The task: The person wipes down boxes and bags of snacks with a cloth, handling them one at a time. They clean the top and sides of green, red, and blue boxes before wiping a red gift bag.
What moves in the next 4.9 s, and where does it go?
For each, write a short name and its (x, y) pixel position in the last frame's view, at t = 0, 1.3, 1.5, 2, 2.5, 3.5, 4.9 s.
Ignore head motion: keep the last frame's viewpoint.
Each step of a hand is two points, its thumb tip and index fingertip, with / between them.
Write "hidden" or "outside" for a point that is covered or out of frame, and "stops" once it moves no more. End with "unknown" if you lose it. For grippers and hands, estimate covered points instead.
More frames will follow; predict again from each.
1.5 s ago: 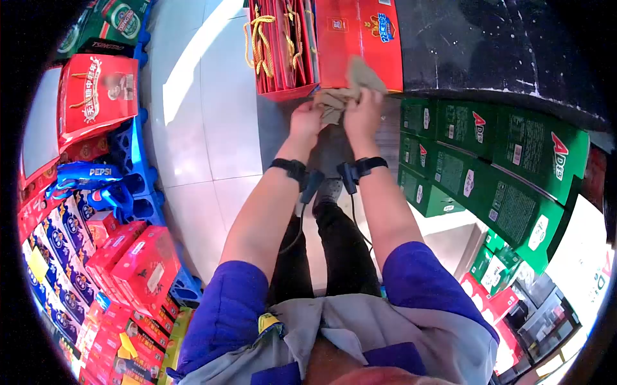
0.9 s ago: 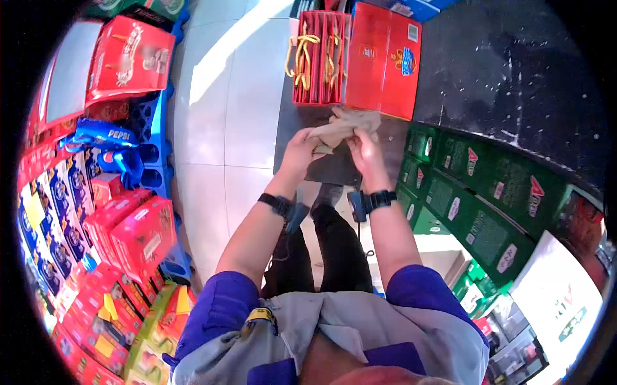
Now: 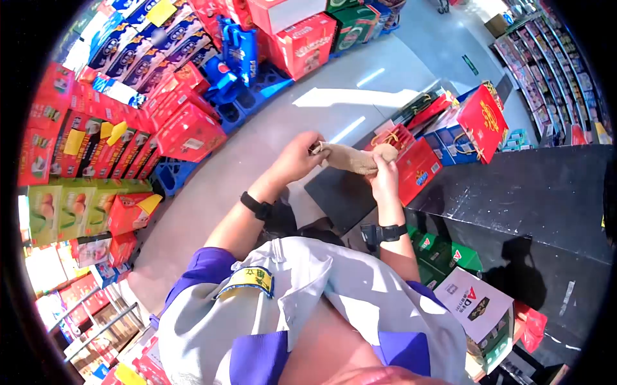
beige cleaning cloth: (353, 159) (253, 23) outside outside outside outside (70, 135)
left hand: (326, 153)/(324, 144) (223, 19)/(230, 18) (231, 7)/outside outside outside outside (65, 160)/(61, 158)
right hand: (376, 151)/(375, 145) (287, 14)/(284, 17) outside outside outside outside (72, 125)/(70, 121)

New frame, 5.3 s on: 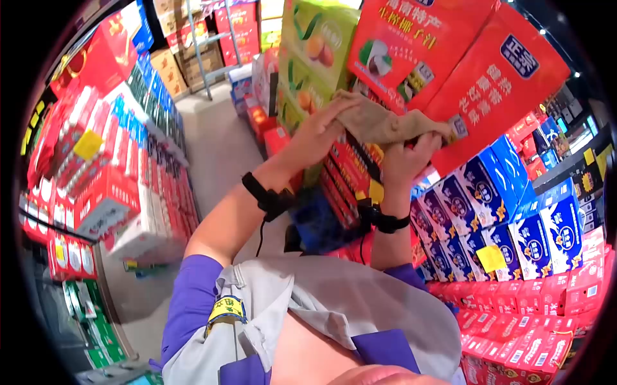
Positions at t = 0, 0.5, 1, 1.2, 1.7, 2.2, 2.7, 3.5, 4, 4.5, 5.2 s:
beige cleaning cloth: (388, 123) (383, 51) (337, 31) (331, 9) (301, 1) (322, 57) (329, 35) (291, 43) (284, 12) outside (279, 34)
left hand: (342, 121)/(357, 100) (360, 73)/(372, 53) (326, 48)/(330, 31) (317, 22)/(322, 8) (294, 8)/outside (309, 62)/(317, 58) (316, 40)/(322, 34) (287, 45)/(291, 37) (279, 14)/(282, 6) (277, 2)/outside (277, 36)/(280, 32)
right hand: (398, 124)/(415, 114) (386, 57)/(397, 43) (335, 36)/(339, 25) (328, 17)/(333, 8) (307, 7)/(310, 1) (322, 63)/(327, 55) (325, 44)/(331, 30) (292, 52)/(293, 39) (286, 23)/(286, 11) outside (282, 38)/(284, 29)

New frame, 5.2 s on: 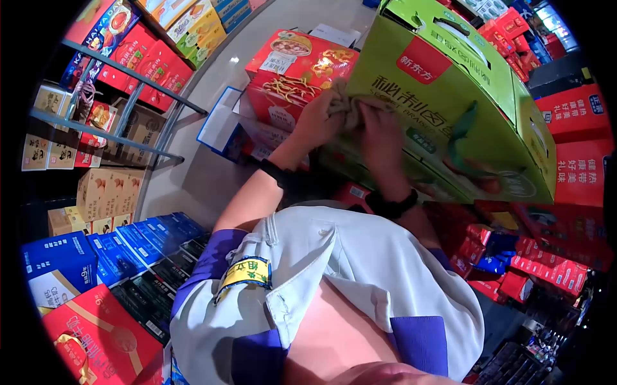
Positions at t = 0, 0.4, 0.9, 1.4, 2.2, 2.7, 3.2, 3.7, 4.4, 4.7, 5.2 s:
beige cleaning cloth: (347, 108) (356, 91) (338, 131) (326, 129) (90, 224) (48, 270) (40, 272) (64, 265) (65, 269) (47, 275) (46, 275)
left hand: (339, 111)/(337, 96) (341, 86)/(345, 56) (337, 131)/(332, 105) (323, 114)/(327, 96) (90, 235)/(84, 234) (52, 277)/(49, 281) unknown
right hand: (369, 124)/(363, 99) (369, 117)/(374, 92) (340, 149)/(345, 137) (313, 133)/(324, 116) (89, 209)/(83, 203) (46, 261)/(39, 263) unknown

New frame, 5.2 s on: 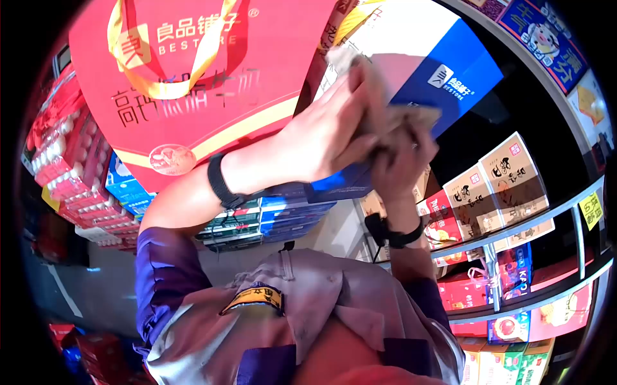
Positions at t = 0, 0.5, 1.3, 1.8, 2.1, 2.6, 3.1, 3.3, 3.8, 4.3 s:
beige cleaning cloth: (383, 108) (389, 133) (398, 144) (438, 99) (420, 126) (421, 96) (413, 121) (416, 123) (376, 169) (334, 192)
left hand: (364, 142)/(371, 84) (371, 152)/(392, 130) (392, 163)/(416, 141) (429, 128)/(459, 104) (425, 149)/(433, 126) (418, 122)/(413, 108) (413, 149)/(439, 131) (408, 148)/(428, 128) (363, 186)/(369, 167) (338, 193)/(339, 175)
right hand: (389, 143)/(390, 123) (391, 154)/(410, 137) (396, 163)/(395, 137) (432, 101)/(434, 80) (423, 119)/(407, 101) (423, 91)/(416, 70) (412, 126)/(404, 112) (417, 140)/(418, 121) (396, 175)/(405, 159) (348, 199)/(342, 191)

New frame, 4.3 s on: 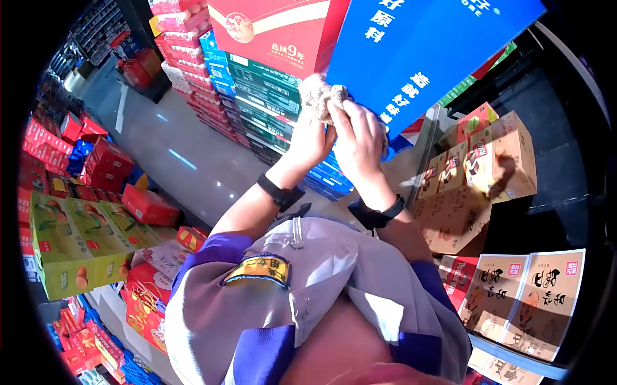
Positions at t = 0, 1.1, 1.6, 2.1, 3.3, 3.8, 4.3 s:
beige cleaning cloth: (328, 99) (373, 39) (415, 68) (406, 108) (383, 135) (410, 84) (397, 117)
left hand: (338, 113)/(340, 85) (386, 88)/(401, 55) (423, 110)/(441, 93) (390, 132)/(405, 106) (384, 145)/(393, 131) (414, 113)/(438, 103) (390, 134)/(402, 116)
right hand: (339, 118)/(332, 99) (407, 89)/(414, 70) (441, 97)/(460, 82) (416, 114)/(436, 102) (391, 130)/(404, 118) (425, 96)/(438, 80) (403, 123)/(418, 114)

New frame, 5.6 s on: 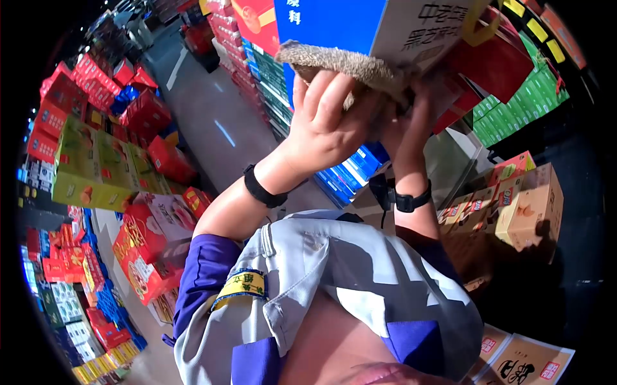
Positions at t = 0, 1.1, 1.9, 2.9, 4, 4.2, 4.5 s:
beige cleaning cloth: (349, 67) (401, 132) (424, 108) (423, 120) (324, 73) (324, 42) (307, 90)
left hand: (362, 116)/(376, 93) (392, 163)/(401, 139) (425, 142)/(434, 120) (425, 139)/(435, 128) (323, 114)/(322, 76) (334, 90)/(321, 44) (324, 116)/(312, 80)
right hand: (385, 97)/(400, 77) (405, 137)/(408, 122) (420, 105)/(424, 91) (427, 133)/(425, 122) (341, 101)/(341, 92) (334, 82)/(315, 70) (315, 115)/(295, 105)

